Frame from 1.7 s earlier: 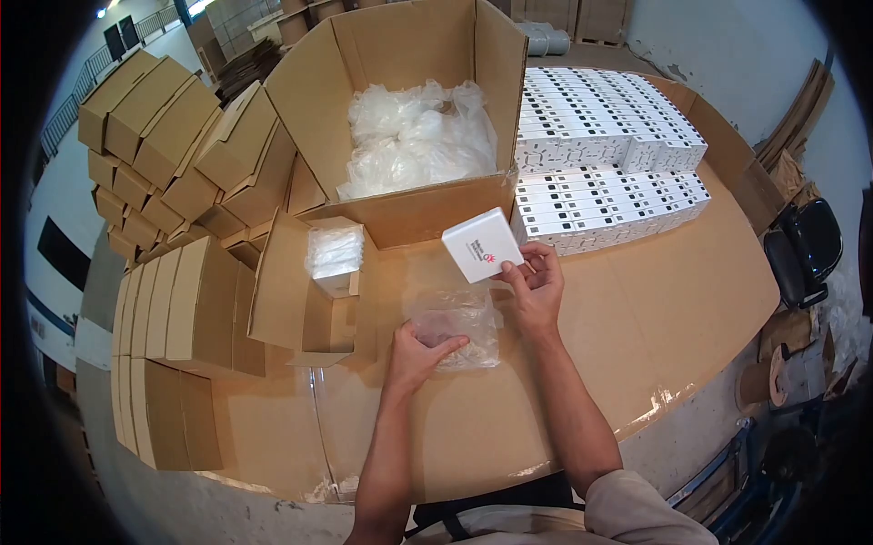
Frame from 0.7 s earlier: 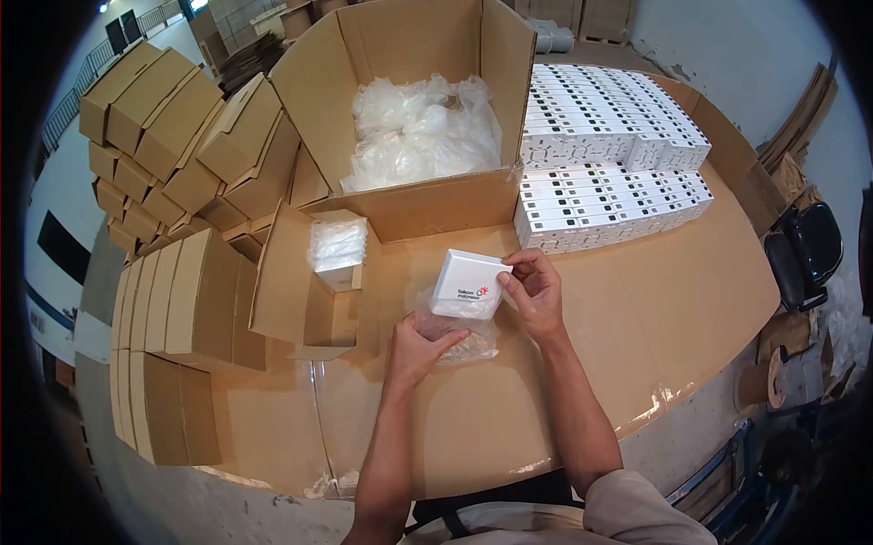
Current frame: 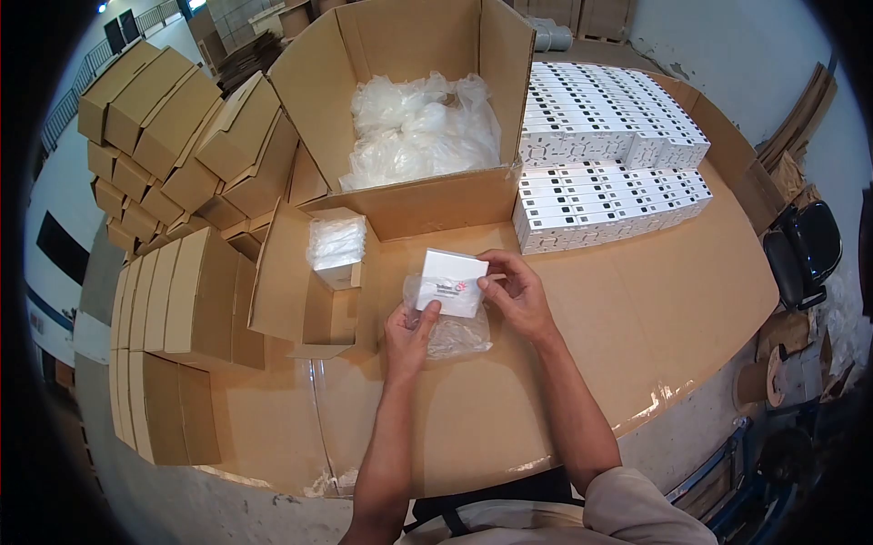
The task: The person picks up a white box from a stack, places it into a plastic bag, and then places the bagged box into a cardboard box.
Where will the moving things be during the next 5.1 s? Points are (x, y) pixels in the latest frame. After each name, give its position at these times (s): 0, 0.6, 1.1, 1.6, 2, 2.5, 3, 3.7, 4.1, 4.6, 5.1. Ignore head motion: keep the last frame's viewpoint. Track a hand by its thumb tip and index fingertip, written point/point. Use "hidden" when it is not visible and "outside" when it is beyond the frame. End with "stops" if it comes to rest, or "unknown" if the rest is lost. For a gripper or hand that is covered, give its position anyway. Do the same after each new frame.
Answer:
small white box with logo: (452, 283) (447, 282) (450, 306) (455, 319) (450, 307) (451, 312) (451, 314) (450, 313) (451, 314) stops
left hand: (436, 303)/(434, 295) (420, 296)/(431, 298) (408, 295)/(427, 300) (406, 294)/(433, 292) (391, 297)/(413, 282) (439, 310)/(422, 284) (426, 302)/(420, 301) (425, 299)/(415, 300) (425, 300)/(415, 299) (433, 314)/(406, 300) (450, 318)/(444, 303)
right hand: (476, 283)/(480, 256) (467, 301)/(469, 254) (473, 298)/(468, 277) (478, 292)/(476, 291) (467, 302)/(468, 257) (464, 311)/(458, 301) (464, 302)/(474, 306) (469, 323)/(455, 302) (466, 318)/(457, 299) (466, 315)/(463, 302) (471, 318)/(467, 301)

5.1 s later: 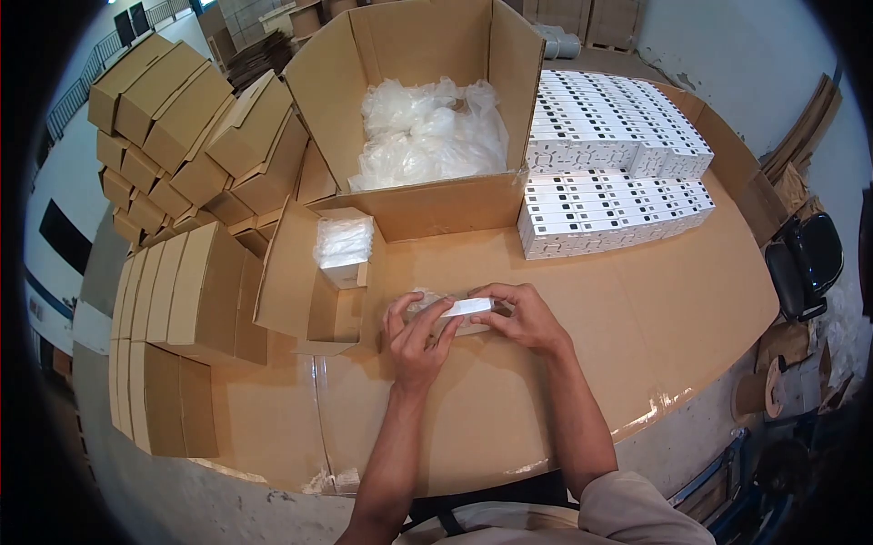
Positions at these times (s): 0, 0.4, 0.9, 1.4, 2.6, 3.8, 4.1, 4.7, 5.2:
small white box with logo: (461, 313) (461, 316) (460, 313) (463, 315) (346, 263) (340, 277) stops
clear plastic bag: (456, 312) (456, 316) (456, 313) (459, 315) (341, 263) (339, 275) stops
left hand: (454, 319)/(448, 304) (455, 319)/(440, 302) (453, 320)/(440, 300) (457, 319)/(439, 295) (446, 361)/(433, 332) (446, 358)/(434, 332) (444, 353)/(435, 333) (450, 281)/(446, 263) (451, 280)/(447, 262)
right hand: (474, 320)/(471, 303) (476, 320)/(474, 304) (474, 320)/(470, 293) (478, 320)/(475, 301) (374, 272)/(371, 252) (372, 278)/(345, 267) (399, 290)/(372, 263) (633, 198)/(641, 157) (660, 179)/(658, 149)

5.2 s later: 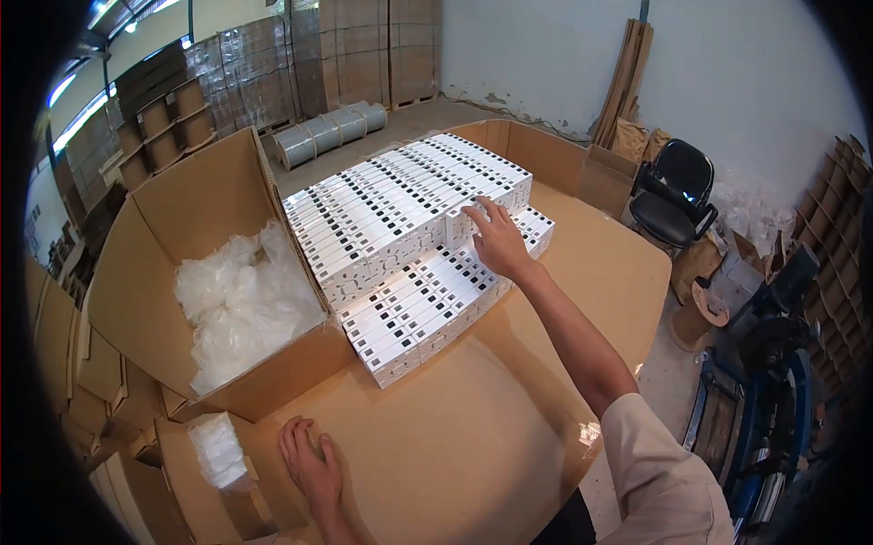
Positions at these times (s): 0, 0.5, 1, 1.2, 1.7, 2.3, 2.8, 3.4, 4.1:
small white box with logo: (462, 226) (464, 229) (477, 253) (454, 302) (350, 411) (321, 417) (323, 424) stops
left hand: (322, 442)/(310, 427) (322, 441)/(310, 427) (332, 453)/(315, 434) (332, 455)/(317, 439) (310, 446)/(308, 433) (315, 443)/(300, 429) (313, 447)/(298, 430) (316, 449)/(298, 433) (260, 311)/(256, 290)
right hand: (479, 239)/(465, 210) (486, 225)/(470, 208) (494, 258)/(489, 240) (472, 307)/(467, 286) (361, 412)/(361, 390) (352, 426)/(340, 411) (350, 426)/(348, 409) (356, 428)/(350, 411) (369, 423)/(355, 400)

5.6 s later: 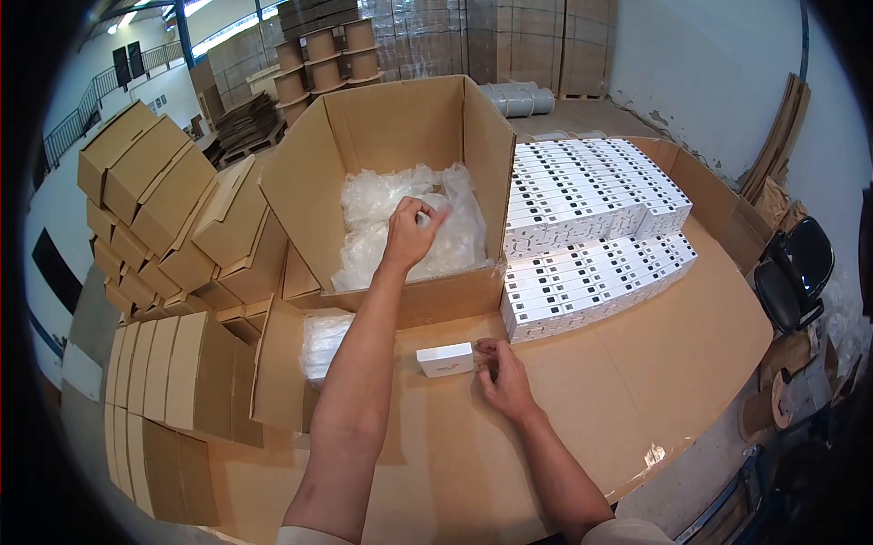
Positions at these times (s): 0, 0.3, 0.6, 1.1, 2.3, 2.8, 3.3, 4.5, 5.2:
clear plastic bag: (434, 215) (431, 215) (423, 211) (431, 314) (465, 398) (465, 400) (444, 404) (449, 407) (457, 415)
left hand: (439, 214)/(425, 216) (431, 215)/(419, 200) (408, 202)/(409, 192) (416, 313)/(410, 287) (445, 387)/(439, 390) (431, 382)/(436, 391) (409, 375)/(419, 388) (412, 381)/(421, 389) (458, 401)/(435, 382)
right hand: (486, 368)/(485, 346) (485, 368)/(484, 346) (486, 367)/(485, 346) (490, 370)/(495, 356) (492, 367)/(494, 379) (503, 368)/(504, 365) (470, 384)/(476, 392) (477, 385)/(486, 399) (474, 394)/(475, 381)

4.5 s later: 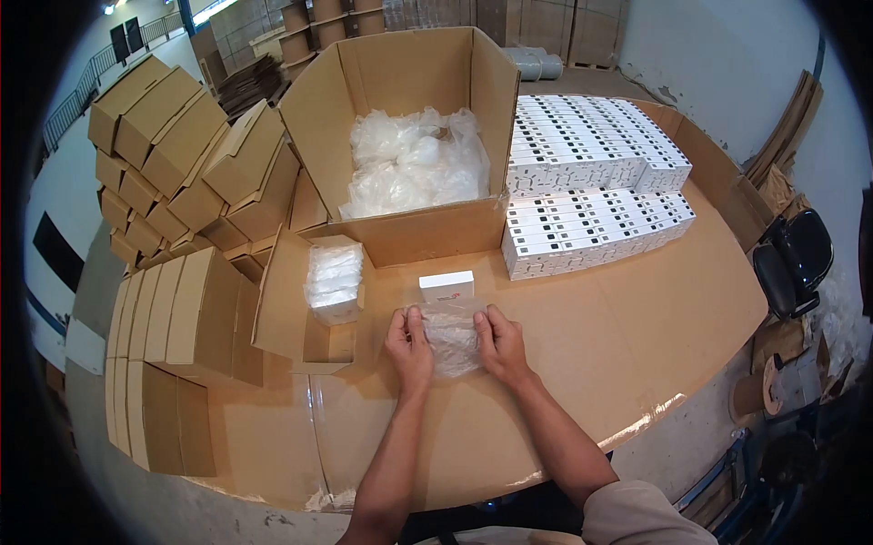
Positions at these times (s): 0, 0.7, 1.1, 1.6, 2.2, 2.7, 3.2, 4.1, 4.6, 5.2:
small white box with logo: (447, 286) (447, 286) (447, 286) (447, 286) (447, 286) (447, 288) (455, 275) (455, 275) (457, 291) (459, 299)
left hand: (414, 309)/(422, 318) (458, 329)/(437, 310) (456, 331)/(439, 313) (462, 341)/(450, 326) (465, 346)/(451, 331) (459, 342)/(445, 324) (462, 344)/(447, 326) (459, 345)/(445, 325) (459, 343)/(445, 323) (446, 321)/(441, 311)
right hand: (478, 313)/(486, 329) (474, 321)/(476, 306) (475, 325)/(478, 315) (458, 327)/(456, 317) (446, 307)/(445, 304) (472, 290)/(466, 267) (477, 281)/(480, 262) (486, 279)/(497, 271) (483, 284)/(491, 274) (480, 285)/(487, 278)

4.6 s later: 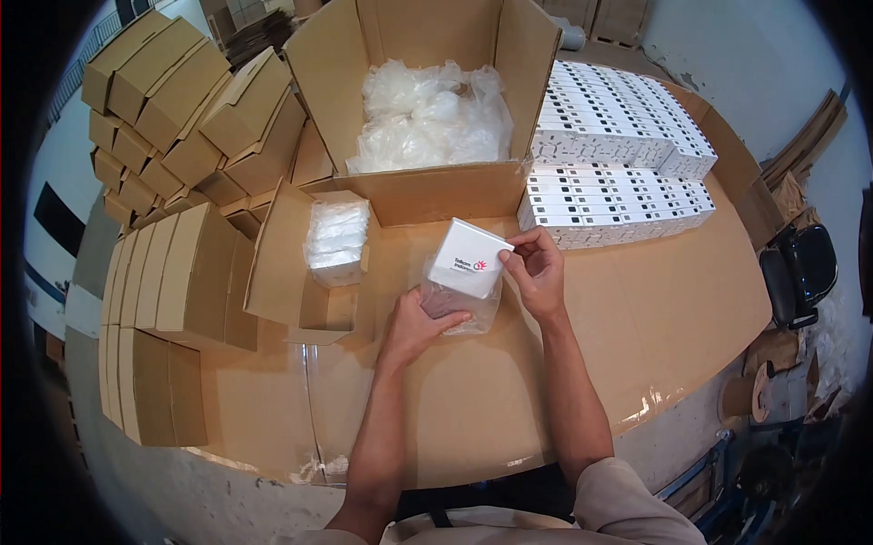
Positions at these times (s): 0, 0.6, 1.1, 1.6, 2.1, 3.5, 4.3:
small white box with logo: (471, 259) (472, 268) (454, 258) (454, 276) (452, 292) (450, 283) (450, 284)
clear plastic bag: (461, 294) (463, 290) (448, 281) (450, 284) (450, 287) (445, 281) (445, 281)
left hand: (468, 316)/(454, 292) (456, 290)/(451, 279) (435, 274)/(435, 270) (435, 273)/(437, 269) (433, 271)/(437, 268) (437, 278)/(423, 260) (430, 268)/(416, 265)
right hand: (500, 254)/(509, 244) (495, 255)/(503, 247) (470, 282)/(478, 229) (474, 275)/(475, 246) (477, 274)/(479, 270) (465, 281)/(464, 275) (468, 293)/(458, 273)

